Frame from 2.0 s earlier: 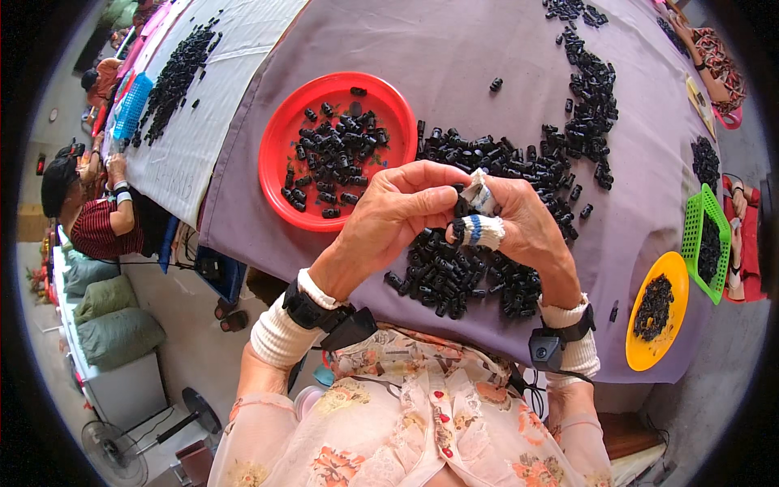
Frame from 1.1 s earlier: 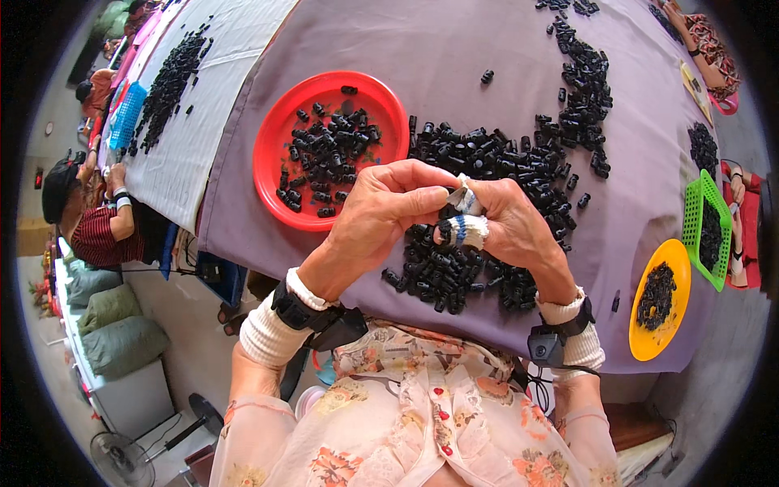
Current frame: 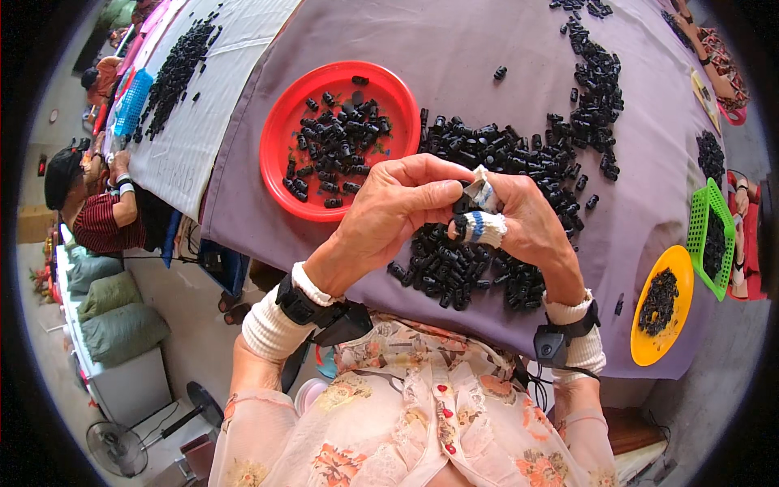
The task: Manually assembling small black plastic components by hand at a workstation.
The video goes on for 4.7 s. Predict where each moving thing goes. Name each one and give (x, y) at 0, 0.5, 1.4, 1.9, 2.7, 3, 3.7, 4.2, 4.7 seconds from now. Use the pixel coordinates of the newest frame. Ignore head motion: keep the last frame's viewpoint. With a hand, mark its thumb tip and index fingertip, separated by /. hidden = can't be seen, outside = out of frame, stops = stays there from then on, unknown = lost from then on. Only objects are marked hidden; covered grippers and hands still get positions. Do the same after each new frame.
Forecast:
left hand: (450, 186)/(464, 175) (450, 188)/(462, 178) (453, 192)/(465, 182) (440, 183)/(456, 168) (451, 213)/(467, 183) (442, 191)/(456, 171) stops
right hand: (451, 228)/(463, 206) (452, 228)/(459, 212) (452, 234)/(460, 222) (447, 232)/(464, 216) (471, 212)/(480, 200) (459, 227)/(469, 205) (454, 224)/(459, 205) (451, 226)/(460, 203) (451, 230)/(457, 212)

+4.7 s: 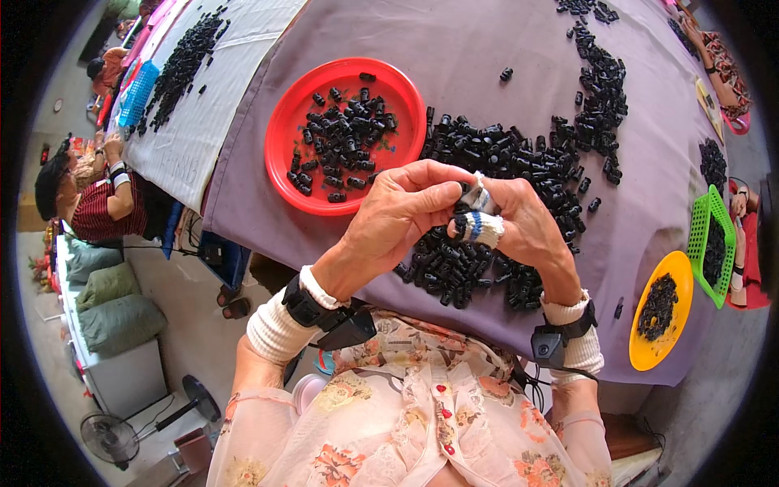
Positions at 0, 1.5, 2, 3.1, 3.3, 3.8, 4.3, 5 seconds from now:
small black plastic component: (464, 198) (461, 203) (462, 197) (460, 195) (456, 190) (464, 194) (371, 171) (345, 156)
small metal trimming blade: (472, 195) (487, 185) (478, 188) (481, 188) hidden hidden hidden hidden
left hand: (450, 185)/(464, 175) (455, 178)/(467, 170) (446, 184)/(464, 172) (442, 184)/(462, 166) (451, 192)/(463, 171) (445, 173)/(466, 172) (367, 152)/(378, 142) (328, 148)/(335, 130)
right hand: (455, 226)/(461, 210) (459, 218)/(473, 202) (456, 227)/(469, 203) (456, 221)/(470, 201) (456, 222)/(468, 202) (461, 221)/(473, 203) (498, 199)/(515, 194) (525, 200)/(535, 199)

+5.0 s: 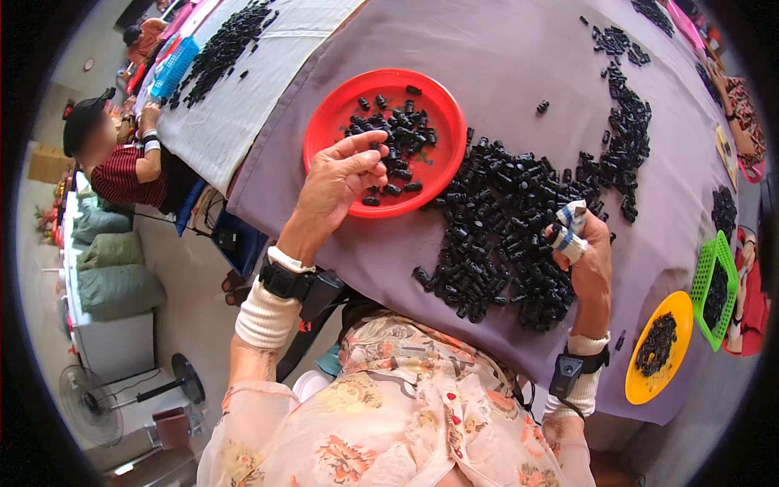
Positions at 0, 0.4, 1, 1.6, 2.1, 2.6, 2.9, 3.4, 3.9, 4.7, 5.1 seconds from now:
small black plastic component: (388, 161) (375, 153) (433, 191) (469, 220) (471, 223) (469, 226) (470, 228) (464, 221) hidden hidden hidden
small black plastic component: hidden hidden hidden hidden hidden hidden hidden hidden hidden (521, 207) (510, 191)
small metal trimming blade: hidden hidden hidden (486, 212) (483, 221) (481, 225) (480, 227) (484, 224) hidden hidden hidden
left hand: (372, 151)/(380, 135) (377, 164)/(381, 138) (423, 196)/(442, 172) (458, 228)/(473, 198) (470, 249)/(476, 204) (466, 253)/(473, 209) (466, 253)/(474, 212) (459, 244)/(468, 204) (429, 173)/(431, 157) (509, 207)/(512, 194) (499, 192)/(505, 175)
right hand: (549, 225)/(558, 226) (542, 230)/(551, 231) (482, 237)/(497, 220) (462, 255)/(468, 227) (460, 263)/(467, 236) (457, 258)/(466, 237) (456, 255)/(465, 240) (468, 254)/(481, 244) (561, 235)/(565, 234) (524, 211)/(530, 195) (518, 209)/(525, 195)

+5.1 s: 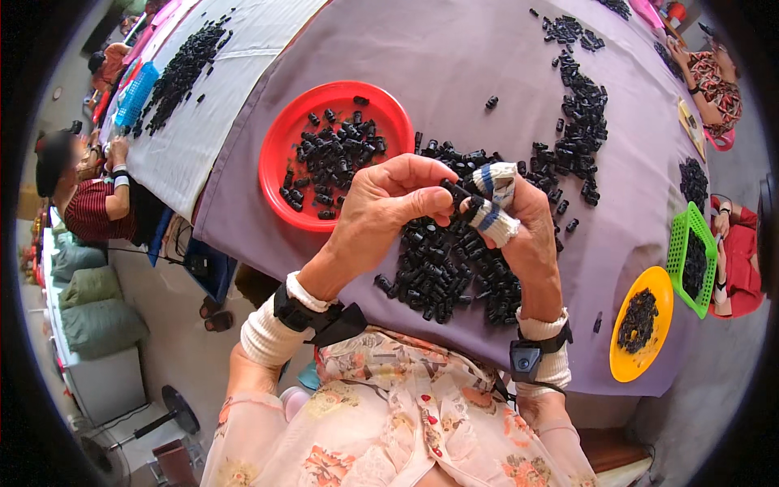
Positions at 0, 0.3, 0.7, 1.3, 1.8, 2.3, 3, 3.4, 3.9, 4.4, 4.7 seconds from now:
small black plastic component: (455, 192) (451, 195) (448, 194) (444, 203) (441, 203) (438, 206) (442, 213) (437, 212) (438, 215) stops
left hand: (443, 195)/(449, 177) (432, 190)/(450, 175) (447, 202)/(457, 178) (431, 188)/(451, 177) (428, 203)/(446, 175) stops
right hand: (466, 209)/(472, 194) (453, 226)/(469, 210) (453, 229)/(467, 205) (449, 225)/(463, 202) (442, 227)/(459, 204) (441, 229)/(460, 207) (434, 240)/(447, 217) (429, 243)/(440, 220) (433, 235)/(443, 220) (429, 245)/(447, 220) (429, 245)/(446, 221)

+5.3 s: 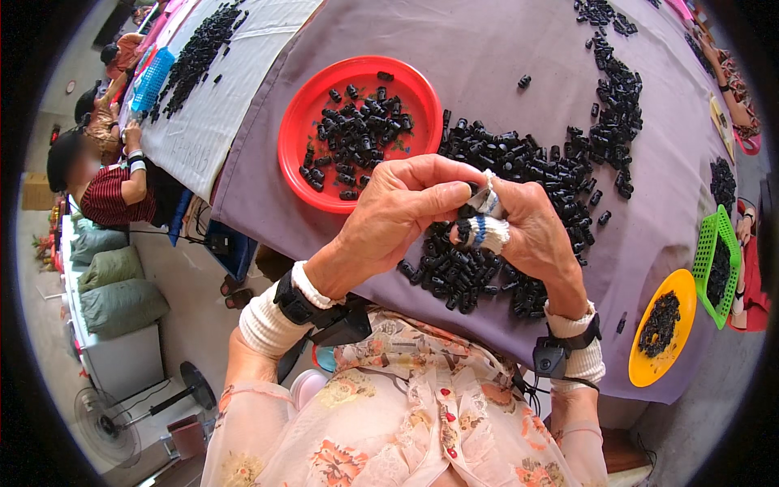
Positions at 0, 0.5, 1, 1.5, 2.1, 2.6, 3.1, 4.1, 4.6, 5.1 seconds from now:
small metal trimming blade: (478, 198) (486, 191) (481, 193) hidden hidden (478, 192) (478, 193) (481, 195) (495, 187) hidden
left hand: (459, 188)/(476, 175) (454, 182)/(476, 171) (456, 187)/(475, 174) (453, 185)/(472, 168) (453, 177)/(472, 170) (450, 182)/(471, 174) (455, 185)/(473, 175) (459, 188)/(474, 177) (459, 181)/(479, 171) (452, 182)/(462, 168)

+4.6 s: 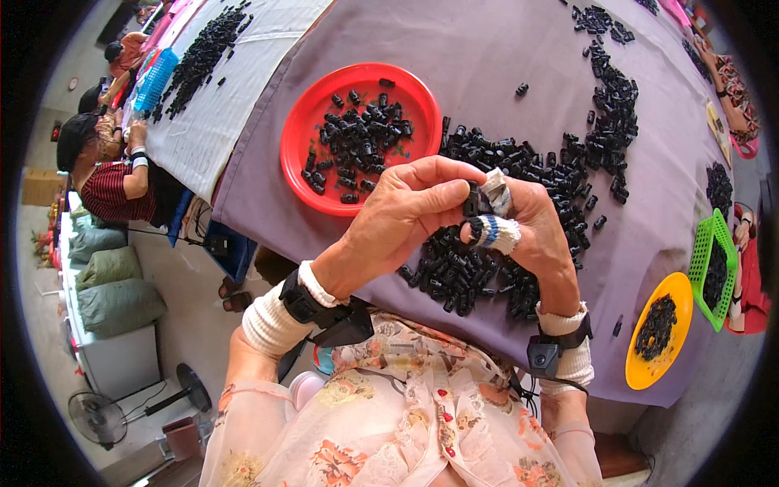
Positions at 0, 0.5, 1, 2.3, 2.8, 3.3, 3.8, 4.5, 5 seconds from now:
small black plastic component: (472, 201) (456, 203) hidden hidden hidden hidden hidden hidden hidden
small black plastic component: hidden hidden hidden (474, 174) (467, 181) (461, 189) (467, 178) (472, 187) (474, 189)
small metal trimming blade: (492, 190) hidden hidden hidden hidden hidden (488, 171) (485, 178) (486, 182)
left hand: (457, 184)/(476, 175) (450, 185)/(460, 172) (334, 135)/(334, 122) (444, 164)/(454, 151) (437, 182)/(438, 170) (443, 186)/(465, 172) (449, 159)/(469, 154) (459, 164)/(477, 163) (458, 174)/(475, 166)
right hand: (460, 230)/(472, 216) (461, 221)/(479, 207) (526, 195)/(530, 194) (477, 206)/(490, 182) (478, 200)/(481, 163) (478, 188)/(490, 168) (461, 210)/(480, 193) (462, 218)/(478, 199) (463, 217)/(478, 202)

